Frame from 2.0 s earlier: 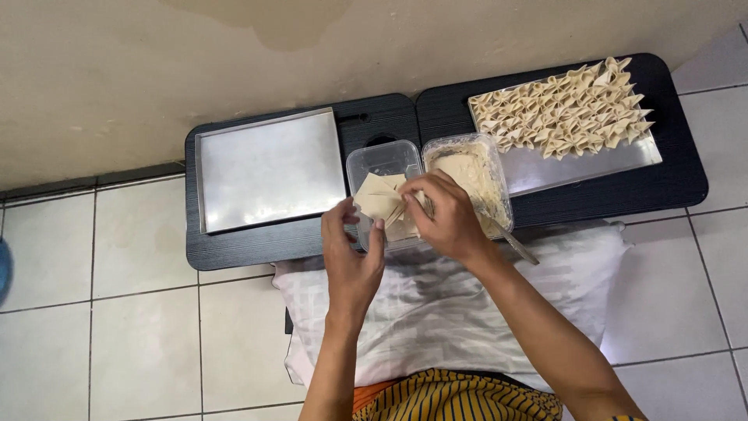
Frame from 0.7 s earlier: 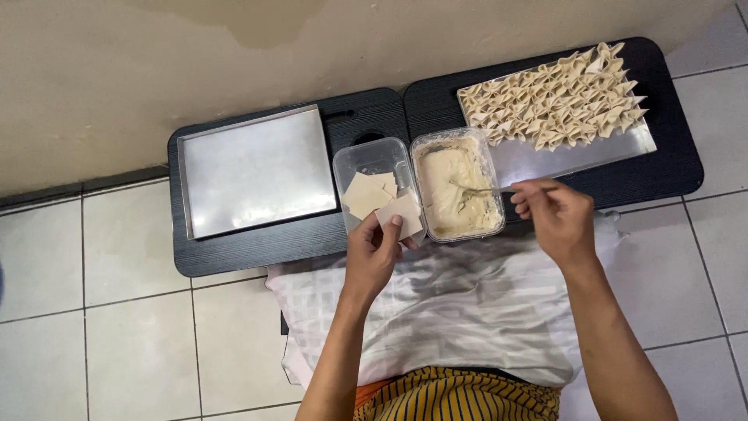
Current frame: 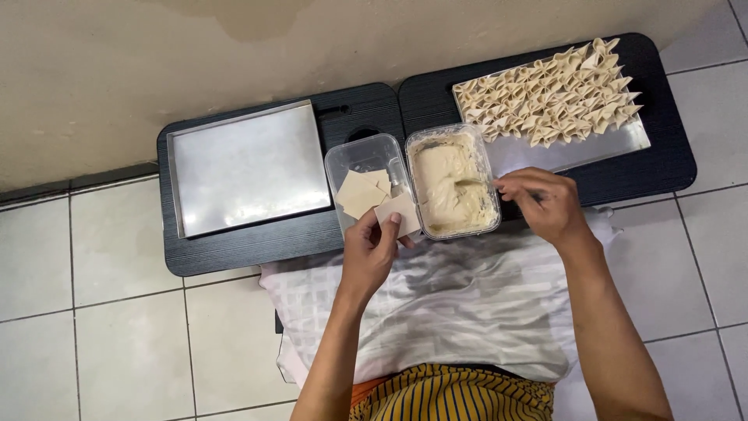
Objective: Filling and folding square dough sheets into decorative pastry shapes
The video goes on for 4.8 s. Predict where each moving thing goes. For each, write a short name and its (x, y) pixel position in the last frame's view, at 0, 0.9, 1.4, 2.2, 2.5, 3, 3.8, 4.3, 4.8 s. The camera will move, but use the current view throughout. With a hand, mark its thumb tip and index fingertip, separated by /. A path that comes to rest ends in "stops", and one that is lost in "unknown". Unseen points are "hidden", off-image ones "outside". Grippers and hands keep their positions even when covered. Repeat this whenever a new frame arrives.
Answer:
square dough sheet: (399, 215) (402, 216) (410, 215) (423, 218) (413, 222) (405, 215) (402, 205) (396, 207) (400, 212)
metal table knife: (505, 182) (532, 179) (551, 165) (503, 202) (501, 208) (500, 219) (495, 227) (489, 233) (491, 235)
left hand: (395, 214)/(407, 224) (400, 215)/(410, 222) (408, 211)/(419, 216) (399, 209)/(430, 225) (393, 214)/(424, 228) (397, 224)/(416, 232) (390, 222)/(415, 222) (376, 212)/(402, 215) (381, 217)/(403, 214)
right hand: (507, 180)/(495, 182) (552, 173)/(536, 176) (586, 150)/(561, 157) (530, 186)/(512, 195) (532, 192)/(512, 201) (532, 224)/(514, 214) (516, 241)/(503, 229) (510, 237)/(491, 237) (513, 244)/(495, 247)

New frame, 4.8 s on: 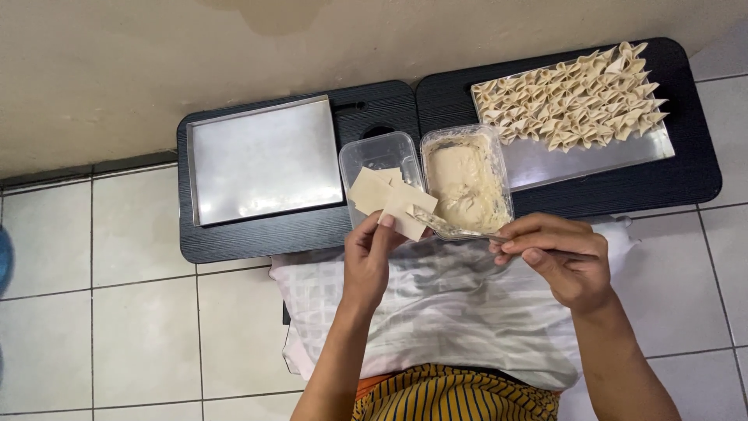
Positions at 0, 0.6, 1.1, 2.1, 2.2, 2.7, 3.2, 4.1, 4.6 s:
metal table knife: (500, 239) (507, 232) (504, 233) (505, 238) (505, 236) (520, 230) (513, 239) (509, 241) (520, 238)
left hand: (390, 215)/(412, 213) (394, 222)/(402, 245) (407, 228)/(411, 214) (392, 217)/(416, 229) (392, 215)/(418, 231) (393, 223)/(413, 241) (402, 223)/(414, 247) (397, 228)/(416, 239) (391, 222)/(407, 248)
right hand: (523, 248)/(504, 251) (527, 245)/(514, 227) (525, 252)/(512, 239) (529, 255)/(517, 240) (532, 252)/(519, 236) (538, 243)/(529, 230) (525, 256)/(516, 250) (534, 260)/(521, 244) (544, 251)/(533, 238)

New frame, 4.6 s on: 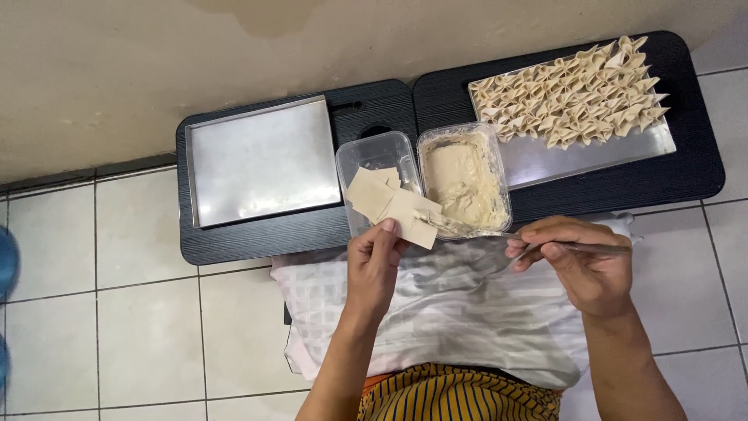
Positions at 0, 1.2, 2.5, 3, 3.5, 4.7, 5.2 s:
metal table knife: (519, 239) (508, 241) (512, 237) (514, 230) (520, 229) (499, 244) (494, 244)
left hand: (388, 224)/(405, 249) (401, 228)/(425, 237) (392, 228)/(403, 255) (394, 230)/(408, 249) (404, 229)/(420, 247) (385, 225)/(407, 218) (389, 223)/(412, 217)
right hand: (543, 251)/(532, 238) (537, 257)/(518, 251) (538, 241)/(522, 234) (538, 239)/(527, 226) (546, 240)/(534, 227) (524, 260)/(506, 258) (524, 258)/(500, 249)

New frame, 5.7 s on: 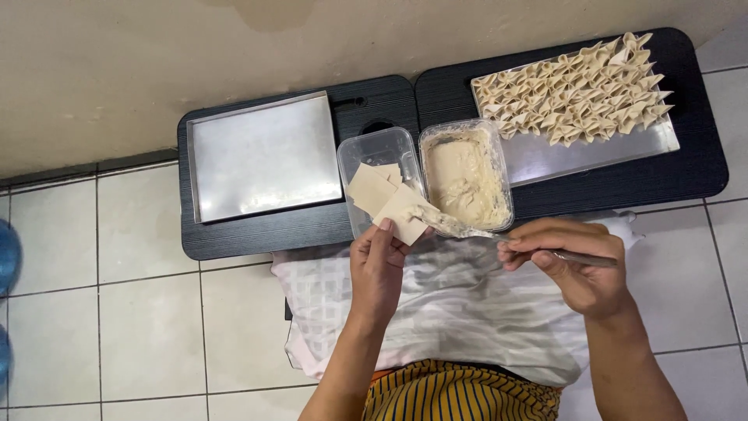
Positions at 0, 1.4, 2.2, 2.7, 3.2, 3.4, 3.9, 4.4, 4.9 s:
square dough sheet: (406, 215) (415, 220) (411, 215) (417, 214) (417, 216) (413, 214) (421, 220) (416, 220) (415, 216)
left hand: (386, 225)/(411, 226) (392, 227)/(415, 230) (388, 226)/(416, 225) (397, 225)/(407, 253) (399, 225)/(418, 235) (395, 226)/(418, 232) (400, 226)/(424, 231) (395, 229)/(421, 229) (400, 236)/(415, 239)
right hand: (530, 258)/(515, 248) (537, 260)/(520, 246) (538, 258)/(526, 245) (536, 260)/(525, 247) (548, 253)/(528, 243) (540, 260)/(524, 242) (535, 264)/(520, 247) (537, 266)/(526, 255) (541, 263)/(531, 244)

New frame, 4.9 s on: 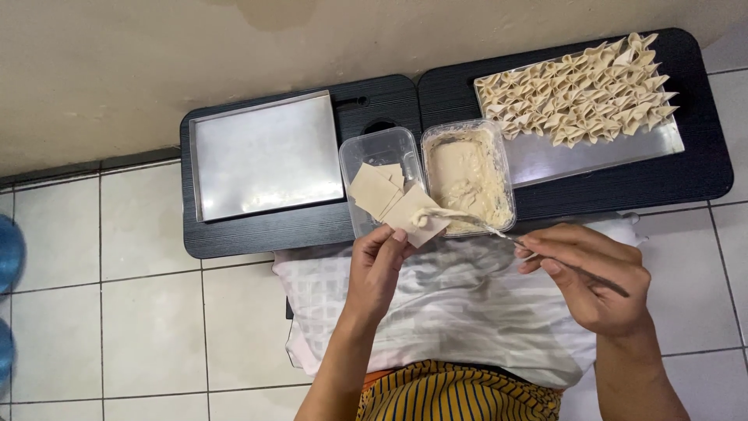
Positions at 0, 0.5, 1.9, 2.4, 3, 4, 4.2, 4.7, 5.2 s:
left hand: (401, 236)/(416, 239) (392, 226)/(415, 236) (406, 234)/(428, 218) (398, 225)/(421, 220) (409, 228)/(430, 245) (405, 231)/(421, 211) (405, 225)/(430, 220) (396, 227)/(422, 216) (400, 227)/(430, 225)
right hand: (543, 264)/(532, 245) (551, 268)/(534, 256) (541, 269)/(532, 246) (557, 273)/(545, 261) (538, 278)/(526, 259) (537, 265)/(527, 244) (537, 265)/(528, 246) (538, 275)/(528, 248) (536, 271)/(527, 258)

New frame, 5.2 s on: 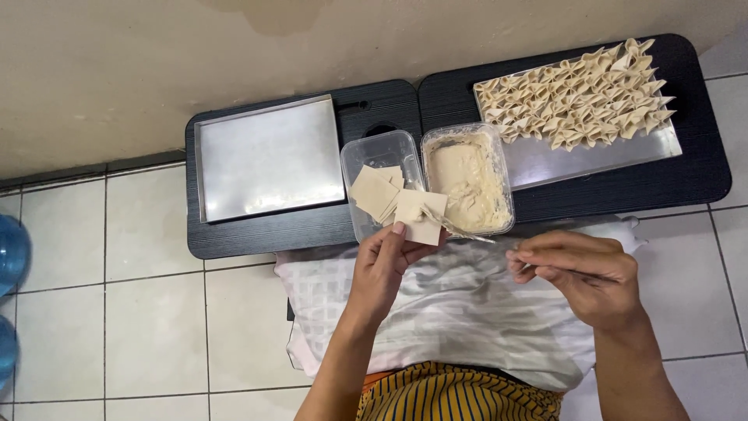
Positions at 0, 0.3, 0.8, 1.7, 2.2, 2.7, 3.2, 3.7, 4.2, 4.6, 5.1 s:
square dough sheet: (420, 216) (411, 215) (412, 216) (402, 213) (422, 233) (423, 242) (432, 245) (432, 254) (434, 244) stops
metal table knife: (512, 249) (521, 249) (514, 250) (533, 249) (519, 217) (514, 213) (507, 218) stops
left hand: (401, 228)/(430, 226) (393, 227)/(423, 222) (393, 225)/(423, 226) (384, 220)/(410, 220) (402, 229)/(425, 232) (406, 231)/(429, 229) (412, 232)/(437, 228) (417, 243)/(437, 253) (444, 267)/(445, 238) (444, 255)/(446, 248) (443, 252)/(447, 248)
right hand: (536, 272)/(526, 259) (540, 271)/(529, 260) (534, 271)/(520, 248) (563, 270)/(550, 251) (535, 230)/(524, 215) (540, 231)/(524, 201) (470, 261)/(464, 248) (445, 266)/(450, 262) (447, 245)/(454, 245) stops

